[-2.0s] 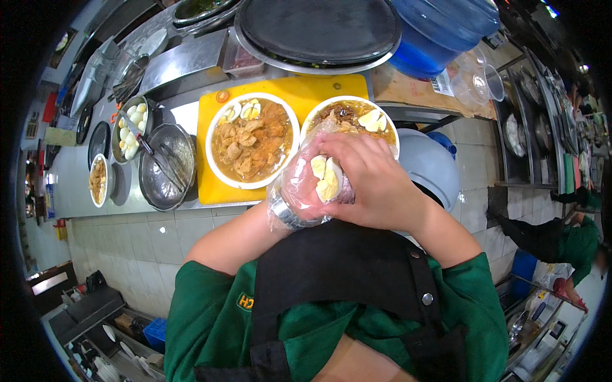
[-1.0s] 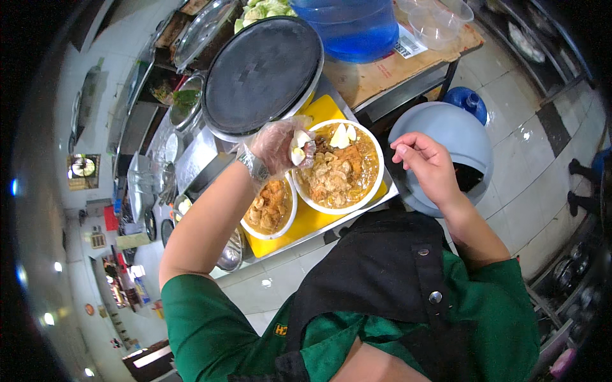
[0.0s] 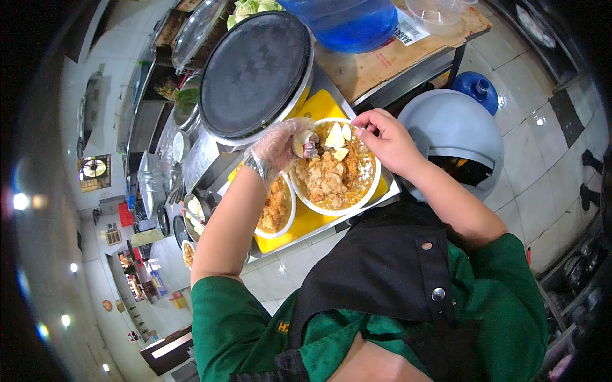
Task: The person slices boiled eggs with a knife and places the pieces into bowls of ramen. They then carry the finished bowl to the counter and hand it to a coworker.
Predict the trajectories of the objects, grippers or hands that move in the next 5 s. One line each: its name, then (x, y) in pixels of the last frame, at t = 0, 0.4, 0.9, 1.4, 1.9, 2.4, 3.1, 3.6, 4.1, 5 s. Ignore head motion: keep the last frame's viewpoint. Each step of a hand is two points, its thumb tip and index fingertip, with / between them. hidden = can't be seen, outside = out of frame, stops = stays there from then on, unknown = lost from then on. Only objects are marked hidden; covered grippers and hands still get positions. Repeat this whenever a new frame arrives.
boiled egg slices: (302, 143) (291, 150) (315, 141) (321, 141) (321, 143) (312, 162) (310, 169) (326, 162) stops
left hand: (302, 123)/(311, 125) (299, 127)/(304, 133) (309, 130)/(311, 134) (313, 147)/(314, 141) (289, 152)/(290, 141) (250, 235)/(245, 230) (256, 252)/(253, 245) (293, 166)/(293, 164) (264, 181)/(263, 170) (303, 270)/(302, 274)
right hand: (359, 132)/(356, 126) (365, 135)/(361, 127) (370, 118)/(360, 113) (382, 117)/(373, 117) (364, 152)/(357, 146) (340, 174)/(331, 170) (310, 165)/(319, 154) (361, 146)/(364, 139) (369, 161)/(367, 149) (380, 150)/(374, 114)

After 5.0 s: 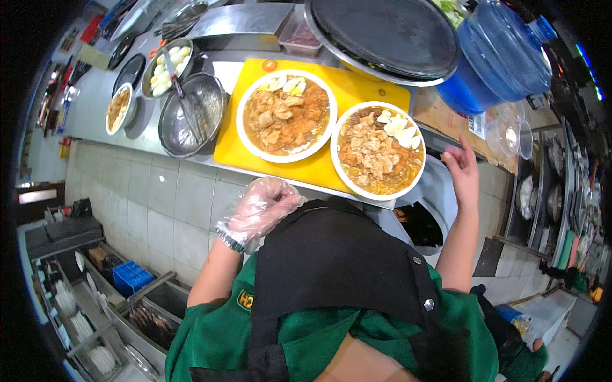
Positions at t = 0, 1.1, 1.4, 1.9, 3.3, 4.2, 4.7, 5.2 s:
white bowl of ramen with crumbled topping: (379, 151) (380, 150) (386, 155) (380, 166) (163, 138) (180, 82) (187, 73) (184, 79)
left hand: (298, 197)/(290, 200) (331, 143)/(345, 133) (325, 142)/(345, 126) (304, 152)/(340, 130) (118, 154)/(137, 132) (149, 69)/(171, 67) (159, 62)/(180, 60) (141, 75)/(151, 69)
right hand: (445, 159)/(463, 136) (443, 129)/(409, 117) (454, 141)/(419, 124) (458, 158)/(419, 133) (181, 87)/(173, 93) (201, 63)/(203, 61) (209, 59)/(212, 58) (182, 60)/(201, 47)

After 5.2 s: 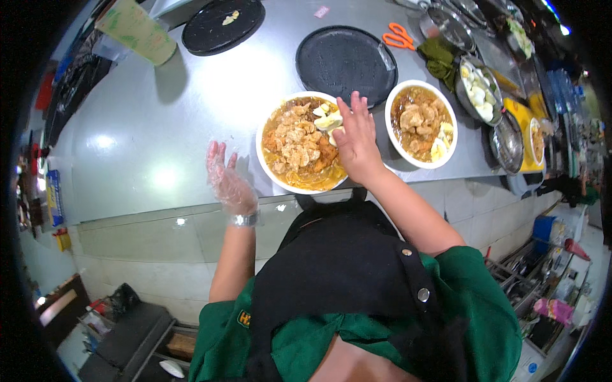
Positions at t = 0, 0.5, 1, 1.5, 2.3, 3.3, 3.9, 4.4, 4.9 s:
olive green towel: (438, 59) (438, 59) (438, 59) (437, 74) (269, 38) (208, 152) stops
left hand: (217, 167)/(212, 144) (232, 203)/(227, 179) (187, 210)/(184, 176) (215, 267)/(206, 241) (216, 296)/(208, 279) (242, 240)/(245, 226) (249, 246)/(251, 233) stops
right hand: (332, 133)/(340, 101) (309, 146)/(308, 97) (444, 44)/(439, 36) (436, 51)/(434, 49) outside (256, 146)/(252, 146) (266, 153)/(259, 155) (272, 139)/(266, 142) (288, 117)/(279, 121)

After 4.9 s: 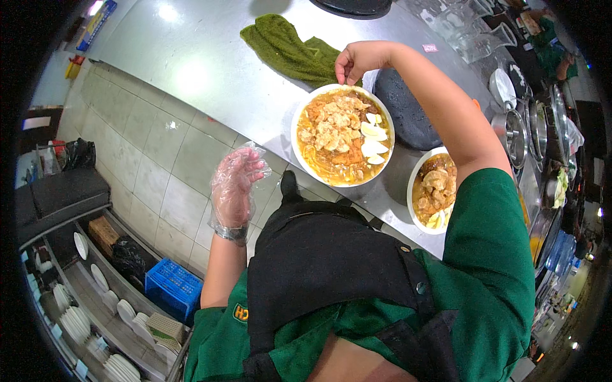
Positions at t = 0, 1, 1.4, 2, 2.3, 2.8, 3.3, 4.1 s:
olive green towel: (292, 53) (292, 53) (336, 54) (326, 55) (327, 47) (332, 48) (348, 36) (348, 36)
left hand: (238, 157)/(247, 149) (241, 157)/(251, 149) (239, 160)/(248, 151) (227, 163)/(236, 153) (216, 156)/(226, 148) (210, 154)/(220, 146) (262, 103)/(272, 91) (358, 127)/(372, 130)
right hand: (349, 86)/(339, 83) (379, 79)/(360, 79) (396, 61)/(388, 64) (370, 73)/(362, 69) (364, 30)/(365, 26) (387, 48)/(376, 53) (436, 63)/(418, 44) (455, 223)/(439, 222)

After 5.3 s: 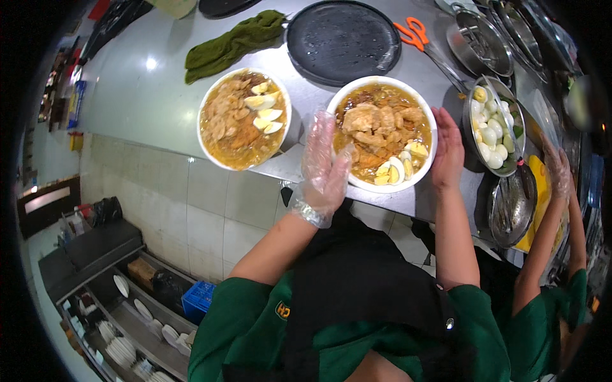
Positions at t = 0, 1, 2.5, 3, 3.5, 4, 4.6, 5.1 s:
olive green towel: (234, 45) (234, 45) (218, 52) (208, 48) (203, 67) (206, 58) stops
left hand: (342, 153)/(330, 119) (350, 251)/(331, 249) (198, 158)/(177, 171) (189, 103)/(182, 106) (188, 76)/(184, 76) (120, 59)/(127, 51) (303, 139)/(304, 120) (317, 121)/(346, 96)
right hand: (455, 127)/(439, 110) (308, 244)/(290, 208) (272, 48)/(263, 38) (194, 31)/(193, 30) (182, 45)/(180, 46) outside (457, 128)/(439, 111) (455, 125)/(423, 105)

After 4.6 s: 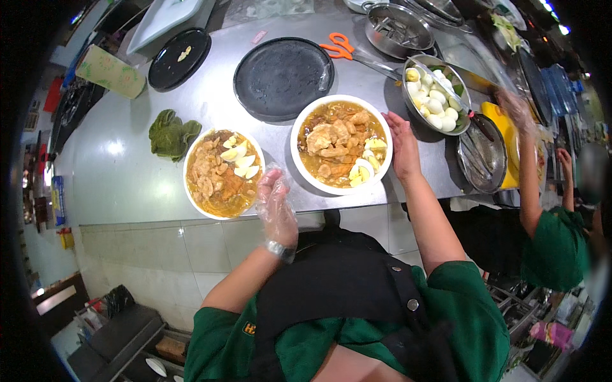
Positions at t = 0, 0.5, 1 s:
white bowl of ramen with large pork rinds: (341, 144) (344, 151) (324, 181)
left hand: (282, 185)/(276, 167) (288, 166)/(304, 134) (251, 191)/(279, 153)
right hand: (408, 122)/(388, 114) (404, 121)/(371, 115) (409, 124)/(366, 119)

